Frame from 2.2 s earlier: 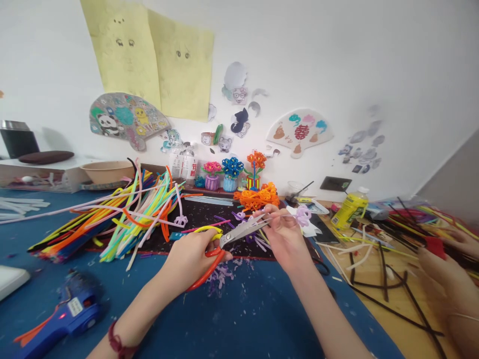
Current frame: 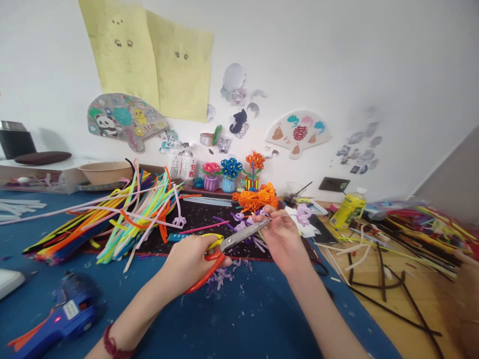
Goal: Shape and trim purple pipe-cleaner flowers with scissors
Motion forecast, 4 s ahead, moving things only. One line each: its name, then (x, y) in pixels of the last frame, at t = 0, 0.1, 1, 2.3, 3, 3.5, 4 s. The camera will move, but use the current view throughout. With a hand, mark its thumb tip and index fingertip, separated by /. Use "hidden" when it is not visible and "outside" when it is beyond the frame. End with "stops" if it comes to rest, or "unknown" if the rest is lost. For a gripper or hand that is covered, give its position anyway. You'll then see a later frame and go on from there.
scissors with red and yellow handles: (224, 244) (224, 244) (224, 244) (215, 229) (213, 233) (216, 235) (217, 237)
light purple pipe-cleaner flower with stem: (302, 213) (303, 214) (304, 214) (293, 209) (294, 210) (300, 209) (302, 209)
left hand: (224, 257)/(209, 260) (224, 257)/(210, 259) (224, 258)/(206, 259) (214, 235)/(203, 229) (209, 241)/(204, 236) (215, 242)/(204, 246) (218, 244)/(208, 244)
right hand: (277, 219)/(276, 219) (277, 219)/(277, 219) (279, 219)/(278, 219) (268, 211)/(269, 218) (268, 210)/(272, 219) (275, 210)/(278, 218) (276, 210)/(280, 221)

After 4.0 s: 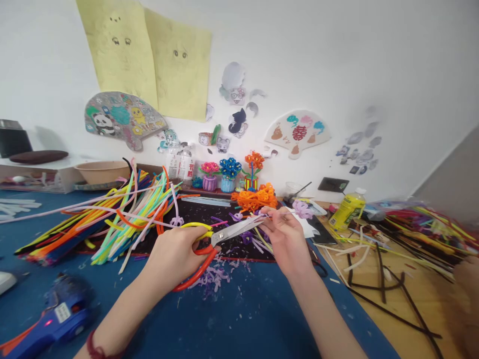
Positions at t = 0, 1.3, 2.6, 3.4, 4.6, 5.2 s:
scissors with red and yellow handles: (215, 238) (216, 234) (218, 236) (210, 225) (219, 239) (220, 240)
left hand: (215, 245)/(205, 245) (216, 244)/(206, 235) (217, 245)/(206, 241) (212, 234)/(201, 231) (220, 250)/(209, 248) (218, 250)/(200, 255)

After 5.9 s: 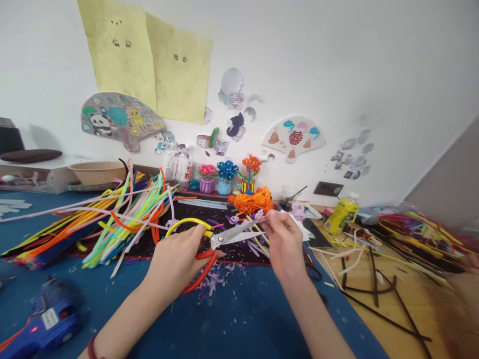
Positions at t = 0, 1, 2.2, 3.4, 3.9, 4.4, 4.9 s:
scissors with red and yellow handles: (216, 240) (215, 240) (214, 236) (182, 228) (180, 228) (178, 227) (185, 227)
light purple pipe-cleaner flower with stem: (297, 212) (293, 214) (299, 215) (279, 231) (244, 294) (206, 296) (207, 319)
left hand: (216, 248)/(203, 242) (212, 248)/(201, 242) (215, 249)/(207, 246) (213, 230)/(207, 235) (211, 233)/(200, 234) (214, 237)/(200, 239) (217, 239)/(204, 238)
right hand: (271, 214)/(274, 224) (268, 215)/(273, 225) (276, 212)/(277, 221) (246, 230)/(250, 236) (221, 261)/(213, 264) (222, 252)/(214, 249) (206, 271)/(211, 277)

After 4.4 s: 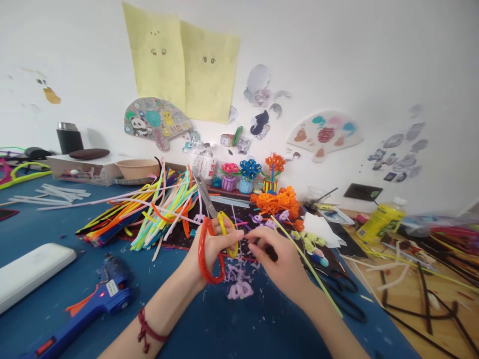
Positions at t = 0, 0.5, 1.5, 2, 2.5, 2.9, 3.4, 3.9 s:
scissors with red and yellow handles: (213, 219) (219, 220) (258, 247) (258, 249) (255, 246) (257, 246) (258, 246) (257, 242)
light purple pipe-cleaner flower with stem: (240, 286) (243, 308) hidden hidden (246, 252) stops
left hand: (246, 232)/(232, 232) (250, 235)/(235, 232) (262, 254)/(250, 253) (262, 258)/(248, 254) (246, 252)/(240, 251) (243, 251)/(241, 249) (248, 251)/(241, 253) (255, 252)/(243, 244)
right hand: (253, 247)/(246, 244) (240, 264)/(243, 270) (262, 234)/(266, 236) (265, 237)/(265, 237) (266, 241)/(265, 242) (267, 241)/(265, 247) (270, 242)/(268, 248) (270, 238)/(272, 245)

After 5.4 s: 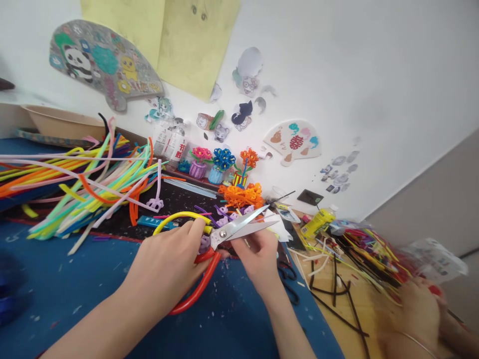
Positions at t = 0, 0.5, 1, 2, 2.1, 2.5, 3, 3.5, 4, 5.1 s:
scissors with red and yellow handles: (217, 237) (214, 236) (216, 237) (217, 238) (217, 239) (217, 240) (217, 239) (216, 240) (212, 228) (217, 238)
left hand: (211, 247)/(198, 241) (214, 249)/(198, 244) (212, 251)/(197, 248) (215, 256)/(200, 252) (215, 258)/(202, 252) (216, 254)/(200, 255) (218, 254)/(200, 250) (217, 253)/(199, 255) (212, 245)/(199, 239) (216, 255)/(202, 251)
right hand: (231, 235)/(228, 238) (239, 227)/(237, 230) (237, 230)/(236, 229) (236, 227)/(234, 229) (235, 230)/(233, 228) (234, 232)/(231, 231) (233, 233)/(232, 233) (233, 231)/(232, 232) (241, 221)/(244, 230) (236, 227)/(237, 231)

